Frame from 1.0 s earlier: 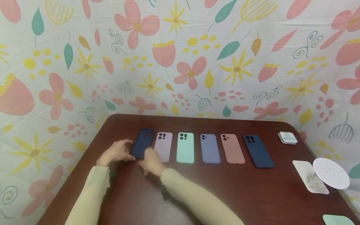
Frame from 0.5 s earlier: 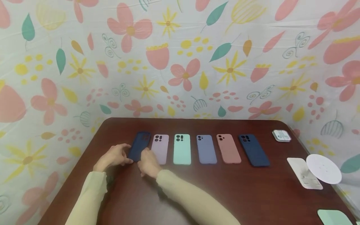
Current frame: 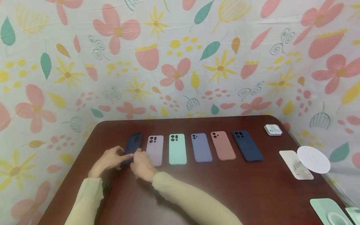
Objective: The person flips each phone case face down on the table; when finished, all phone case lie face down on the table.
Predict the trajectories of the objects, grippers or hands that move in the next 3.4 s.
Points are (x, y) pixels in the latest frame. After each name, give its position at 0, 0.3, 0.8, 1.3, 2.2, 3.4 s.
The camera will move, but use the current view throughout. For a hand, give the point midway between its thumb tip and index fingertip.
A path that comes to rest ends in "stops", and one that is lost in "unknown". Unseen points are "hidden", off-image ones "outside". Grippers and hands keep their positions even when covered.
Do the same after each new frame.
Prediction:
left hand: (134, 154) (134, 153) (135, 153) (136, 154) (127, 147) (125, 156)
right hand: (142, 157) (141, 157) (138, 156) (137, 159) (133, 165) (137, 161)

